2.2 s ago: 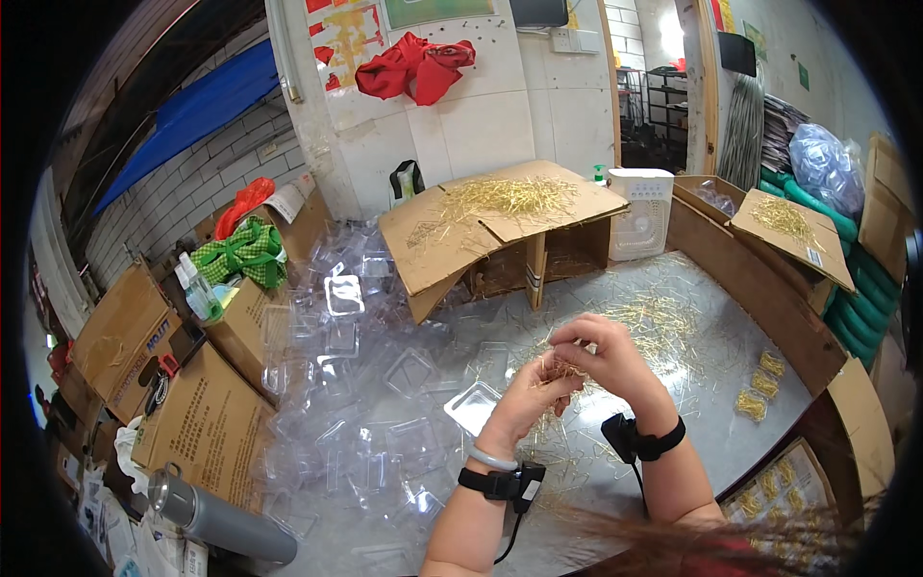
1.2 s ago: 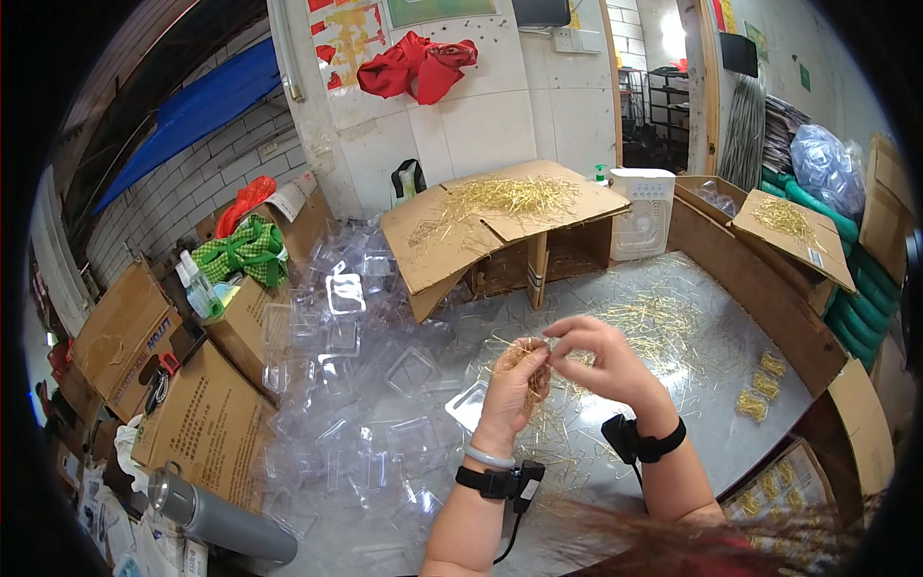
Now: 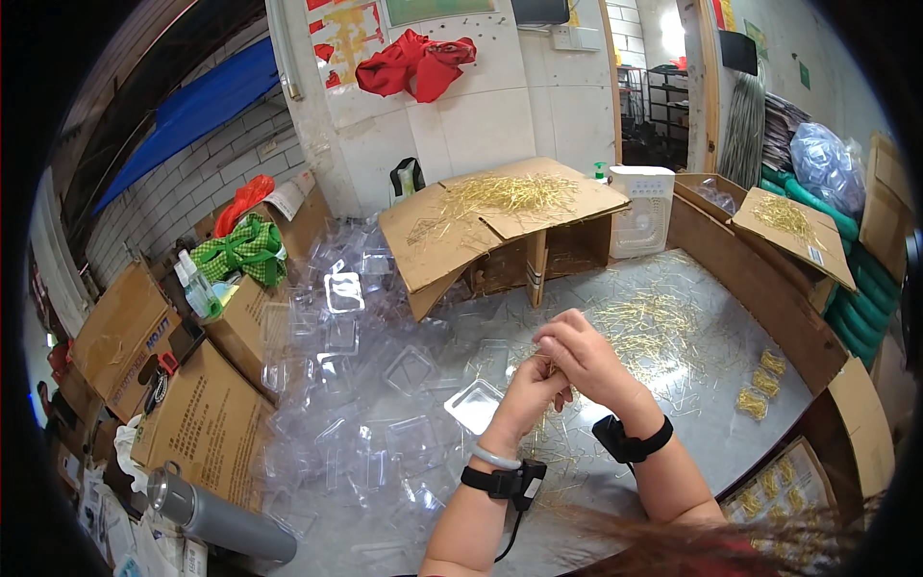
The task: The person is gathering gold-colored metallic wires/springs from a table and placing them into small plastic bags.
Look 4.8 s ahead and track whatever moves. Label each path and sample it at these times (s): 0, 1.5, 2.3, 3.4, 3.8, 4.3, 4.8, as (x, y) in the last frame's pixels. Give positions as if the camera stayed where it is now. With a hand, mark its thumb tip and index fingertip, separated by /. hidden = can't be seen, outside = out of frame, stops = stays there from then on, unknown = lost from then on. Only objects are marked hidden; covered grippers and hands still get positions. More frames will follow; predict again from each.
bunch of gold wires: (555, 378) (556, 370) (561, 378) (555, 385) (548, 384) (544, 366) (545, 361)
left hand: (572, 369)/(574, 371) (588, 374)/(573, 338) (589, 391)/(587, 369) (578, 386)/(580, 371) (571, 374)/(567, 363) (567, 363)/(566, 352) (566, 366)/(561, 349)
right hand: (543, 348)/(541, 334) (569, 332)/(565, 317) (574, 331)/(565, 318) (558, 336)/(548, 328) (549, 345)/(541, 338) (549, 349)/(555, 334) (554, 346)/(556, 337)

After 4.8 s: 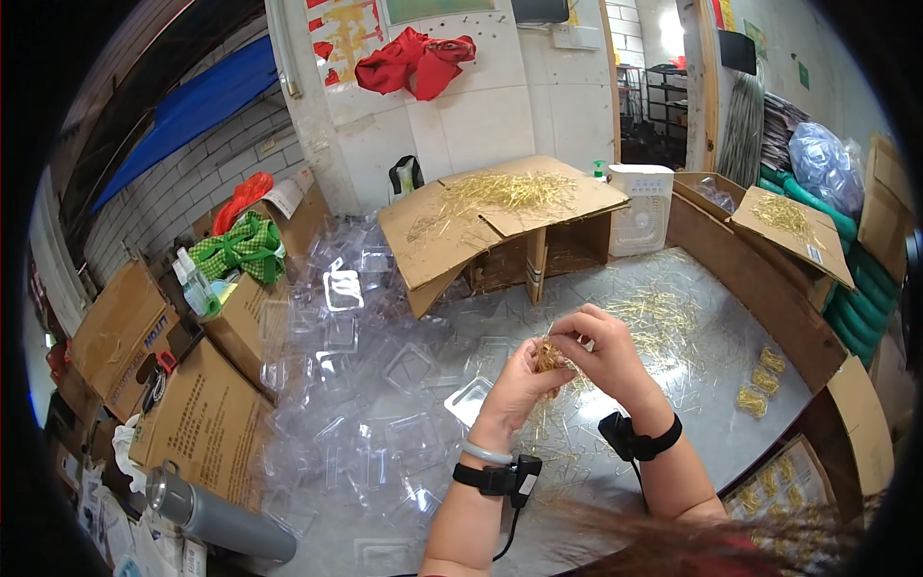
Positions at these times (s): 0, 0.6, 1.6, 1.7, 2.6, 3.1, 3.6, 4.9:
bunch of gold wires: (547, 358) (507, 362) (506, 355) (500, 362) (492, 360) (483, 363) (505, 350) (513, 360)
left hand: (567, 363)/(562, 347) (498, 329)/(509, 330) (487, 329)/(501, 335) (477, 332)/(492, 337) (470, 328)/(482, 336) (461, 329)/(469, 337) (495, 325)/(503, 322) (498, 323)/(513, 331)
right hand: (556, 343)/(558, 334) (544, 358)/(549, 318) (537, 357)/(533, 346) (527, 365)/(522, 355) (528, 369)/(526, 351) (518, 402)/(522, 382) (541, 355)/(545, 343) (535, 350)/(529, 335)

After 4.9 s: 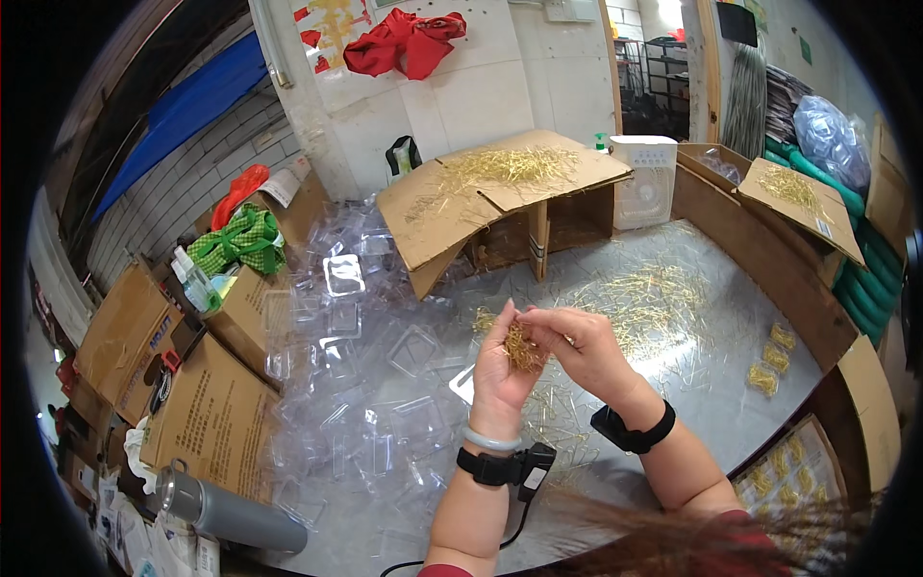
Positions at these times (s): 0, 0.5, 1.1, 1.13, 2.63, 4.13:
bunch of gold wires: (513, 340) (530, 300) (546, 315) (551, 313) (563, 334) (565, 351)
left hand: (497, 303)/(513, 310) (517, 302)/(539, 285) (530, 310)/(556, 295) (528, 308)/(558, 295) (580, 341)/(583, 327) (587, 348)/(593, 340)
right hand: (535, 329)/(528, 314) (557, 307)/(543, 294) (581, 304)/(571, 285) (584, 304)/(574, 289) (575, 309)/(566, 297) (561, 314)/(546, 303)

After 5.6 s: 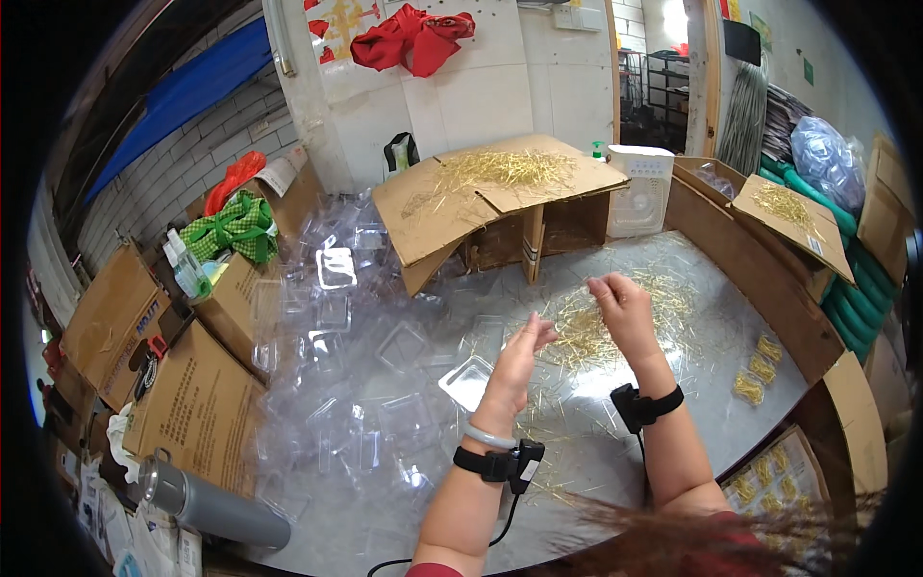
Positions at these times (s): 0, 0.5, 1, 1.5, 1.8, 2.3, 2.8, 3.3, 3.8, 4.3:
bunch of gold wires: (580, 320) (541, 324) (542, 311) (537, 296) (539, 329) (528, 325) (543, 315) (554, 338) (548, 333) (558, 342)
left hand: (534, 311)/(551, 321) (520, 310)/(547, 309) (521, 303)/(558, 322) (506, 299)/(537, 308) (516, 300)/(531, 308) (494, 306)/(517, 306) (518, 307)/(559, 329) (528, 303)/(562, 320) (515, 297)/(548, 315) (529, 312)/(551, 316)
right hand: (592, 277)/(595, 289) (542, 309)/(555, 300) (552, 307)/(563, 293) (545, 315)/(552, 282) (550, 306)/(553, 299) (524, 344)/(535, 291) (551, 303)/(558, 302) (565, 303)/(570, 305) (548, 313)/(564, 315) (549, 314)/(559, 306)

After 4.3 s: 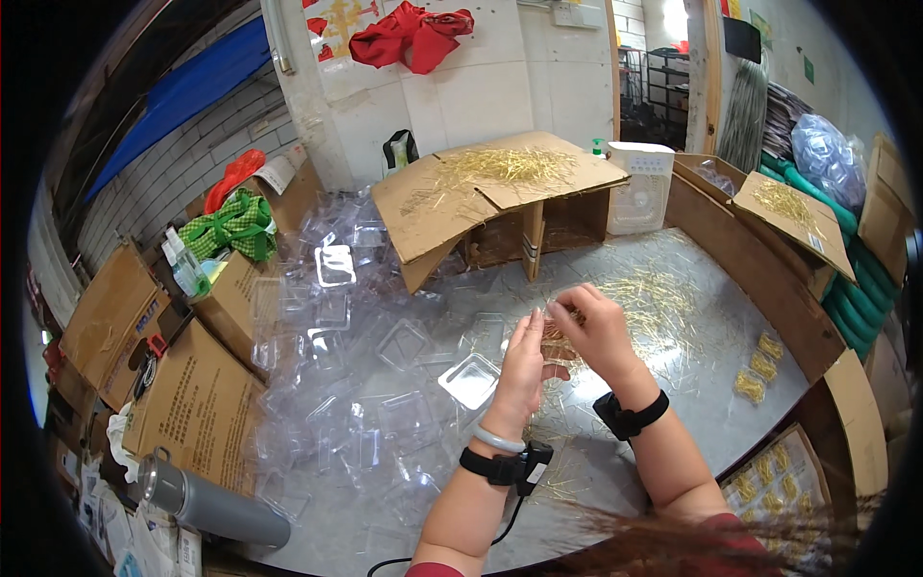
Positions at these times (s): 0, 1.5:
bunch of gold wires: (558, 339) (570, 324)
left hand: (529, 309)/(551, 313) (591, 344)/(588, 335)
right hand: (549, 311)/(559, 302) (578, 279)/(581, 299)

